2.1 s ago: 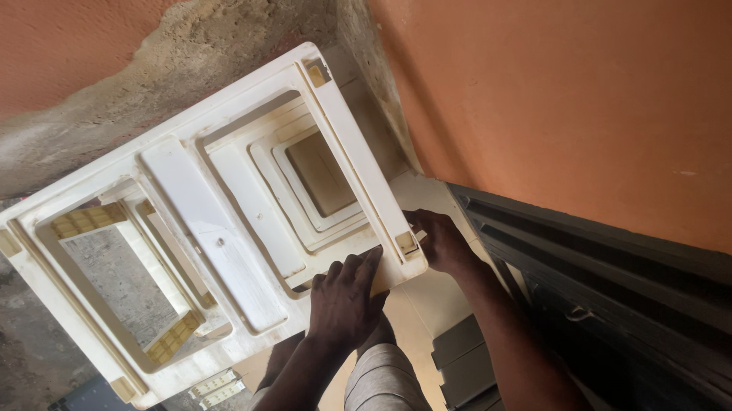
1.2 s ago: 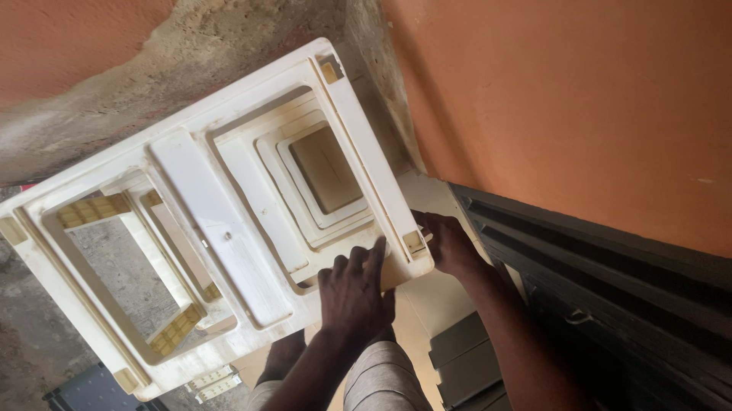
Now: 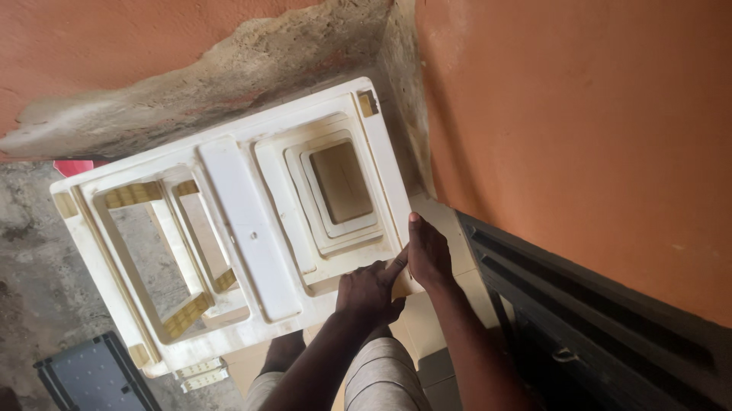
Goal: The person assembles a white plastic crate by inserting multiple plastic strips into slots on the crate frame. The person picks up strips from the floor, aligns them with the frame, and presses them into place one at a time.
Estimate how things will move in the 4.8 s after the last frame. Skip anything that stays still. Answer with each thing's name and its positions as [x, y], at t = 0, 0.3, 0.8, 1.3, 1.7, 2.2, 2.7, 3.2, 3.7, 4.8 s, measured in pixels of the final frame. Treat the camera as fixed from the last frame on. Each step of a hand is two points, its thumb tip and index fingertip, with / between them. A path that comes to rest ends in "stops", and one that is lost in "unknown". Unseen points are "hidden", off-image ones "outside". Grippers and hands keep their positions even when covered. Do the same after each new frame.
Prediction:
white plastic crate frame: [246, 232] [253, 230] [260, 222] [236, 227] [227, 218] [225, 223] [228, 227] stops
left hand: [401, 305]/[407, 246] [401, 306]/[408, 251] [407, 308]/[417, 252] [392, 246]/[385, 225] [387, 151]/[369, 86] [385, 157]/[369, 91] [392, 165]/[377, 91] [395, 162]/[378, 90] [394, 164]/[380, 93] [396, 170]/[380, 103]
right hand: [414, 217]/[409, 233] [418, 221]/[411, 238] [426, 223]/[422, 234] [418, 188]/[423, 178] [373, 140]/[371, 115] [380, 149]/[376, 117] [379, 146]/[377, 118] [383, 146]/[381, 121] [388, 150]/[385, 121] [379, 156]/[381, 125]

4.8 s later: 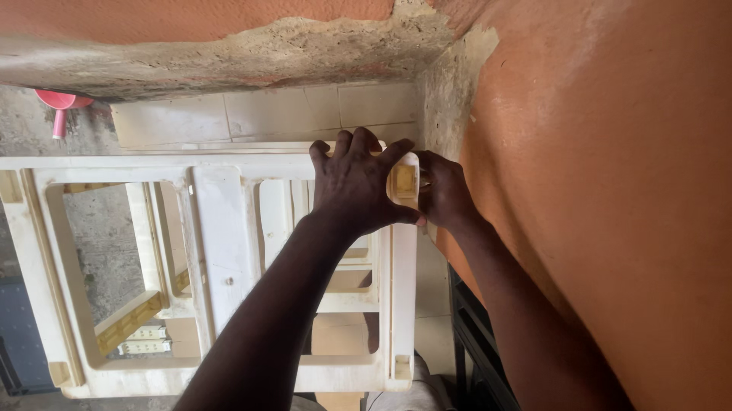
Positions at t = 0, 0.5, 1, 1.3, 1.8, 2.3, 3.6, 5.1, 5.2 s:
white plastic crate frame: [224, 276] [224, 270] [211, 271] [204, 262] [216, 261] [223, 271] [280, 302] [195, 342] [148, 368]
left hand: [419, 229]/[410, 147] [417, 226]/[407, 143] [408, 229]/[397, 152] [399, 223]/[389, 148] [395, 211]/[380, 139] [394, 199]/[373, 132] [106, 327]/[97, 318] [94, 316]/[87, 300] [101, 325]/[100, 305]
right hand: [395, 193]/[402, 159] [421, 170]/[409, 147] [411, 131]/[405, 160] [409, 127]/[405, 152] [412, 306]/[412, 303] [425, 298]/[413, 302] [462, 394]/[450, 396] [431, 361]/[442, 368] [418, 358]/[430, 360]

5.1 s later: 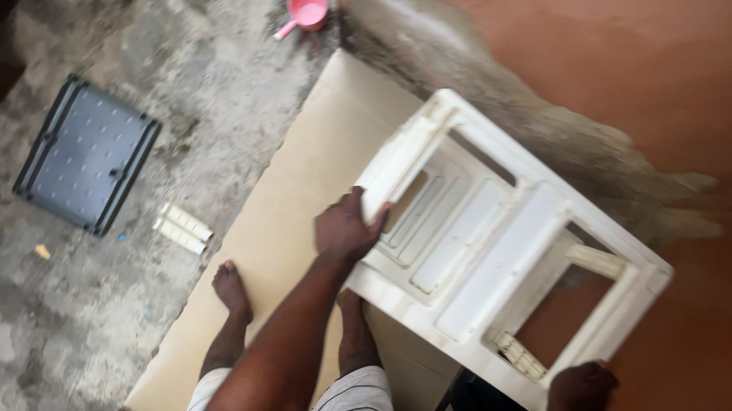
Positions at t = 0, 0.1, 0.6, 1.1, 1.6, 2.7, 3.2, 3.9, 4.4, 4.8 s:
white plastic crate frame: [498, 260] [496, 263] [439, 226] stops
cream ribbed plastic strip: [188, 221] [188, 221] [188, 221] [188, 221] [188, 221] [264, 246] [249, 246] [134, 293] [214, 345] [303, 341]
left hand: [389, 207]/[361, 192] [391, 218]/[361, 200] [230, 276]/[232, 271] [211, 348]/[216, 347] [233, 319]/[239, 319] [274, 305]/[273, 303] [269, 304]/[267, 302] [146, 345]/[139, 342] [207, 367]/[216, 348] [230, 385]/[228, 361]
right hand: [603, 357]/[600, 368] [609, 349]/[613, 355] [287, 271]/[285, 267] [274, 281]/[277, 278] [265, 265]/[270, 265] [269, 250]/[274, 247] [251, 257]/[251, 257] [145, 310]/[145, 306] outside/[129, 350] outside/[305, 349]

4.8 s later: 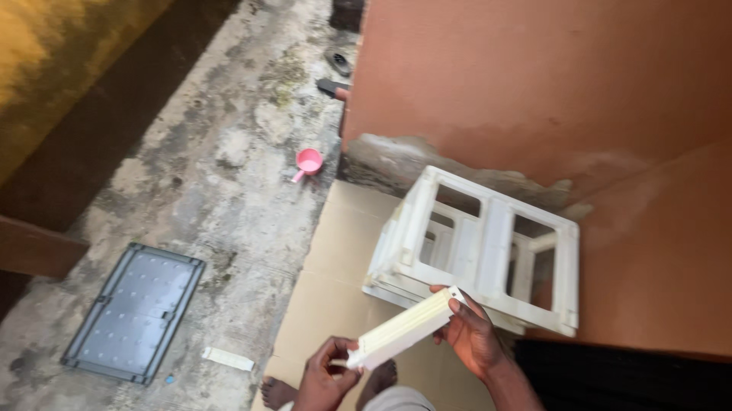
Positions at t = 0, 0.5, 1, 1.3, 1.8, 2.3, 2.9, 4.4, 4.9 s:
cream ribbed plastic strip: [405, 328] [440, 269] [400, 243] [387, 243] [381, 231] [376, 222] [378, 221] [375, 216] [365, 231]
left hand: [360, 369]/[355, 349] [390, 290]/[390, 265] [372, 269]/[371, 244] [356, 261]/[345, 239] [365, 242]/[352, 223] [367, 237]/[373, 220] [366, 231]/[377, 218] [363, 227]/[368, 210] [325, 288]/[303, 274]
right hand: [455, 300]/[433, 288] [473, 282]/[469, 247] [406, 258]/[416, 238] [394, 251]/[405, 234] [386, 240]/[396, 224] [374, 228]/[384, 207] [377, 233]/[385, 214] [377, 236]/[389, 200] [391, 268]/[392, 251]

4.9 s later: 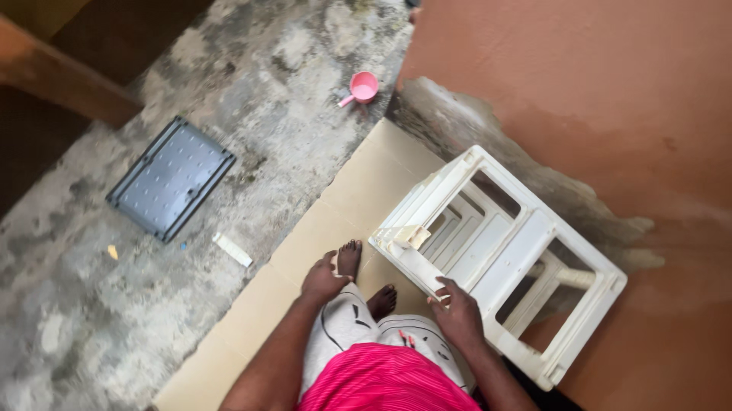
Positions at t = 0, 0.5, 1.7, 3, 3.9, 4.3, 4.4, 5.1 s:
cream ribbed plastic strip: [232, 249] [232, 249] [232, 249] [238, 294] [155, 285] [136, 299] [138, 304] [268, 340]
left hand: [350, 279]/[332, 252] [276, 360]/[261, 357] [284, 327]/[285, 327] [287, 326]/[286, 325] [244, 317]/[234, 318] [207, 323]/[189, 324] [199, 325]/[178, 328] [270, 331]/[273, 318]
right hand: [429, 299]/[437, 276] [389, 335]/[389, 318] [296, 291]/[300, 287] [271, 285]/[276, 283] [229, 271]/[229, 275] [219, 274]/[217, 276] [221, 276]/[218, 276] [322, 322]/[325, 285]

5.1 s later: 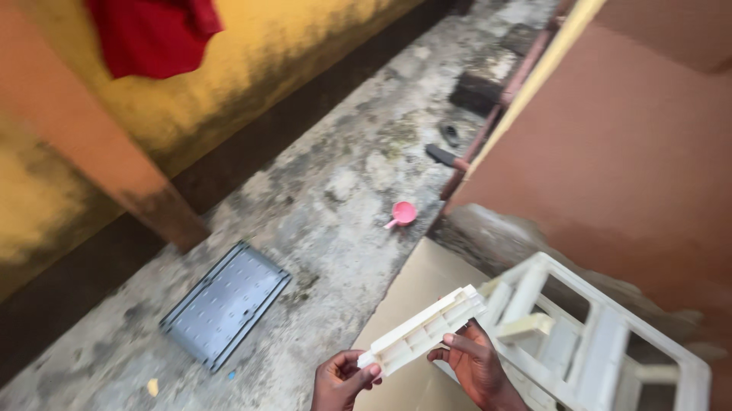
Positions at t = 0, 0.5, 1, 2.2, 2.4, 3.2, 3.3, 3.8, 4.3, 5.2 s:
cream ribbed plastic strip: [421, 331] [621, 380] [664, 388] [665, 292] [658, 287] [651, 285] [656, 288] [652, 289] [647, 286] [667, 313]
left hand: [377, 367]/[373, 358] [503, 366]/[505, 378] [564, 347]/[548, 364] [522, 293]/[504, 286] [522, 300]/[507, 286] [627, 296]/[628, 278] [632, 295]/[637, 284] [628, 300]/[632, 289] [616, 306]/[617, 276] [489, 328]/[470, 311]
right hand: [452, 336]/[442, 308] [690, 399]/[664, 359] outside/[683, 391] [642, 305]/[657, 295] [638, 301]/[648, 290] [637, 291]/[643, 286] [639, 289]/[644, 286] [641, 292]/[648, 286] [639, 290]/[645, 283] [582, 373]/[582, 368]

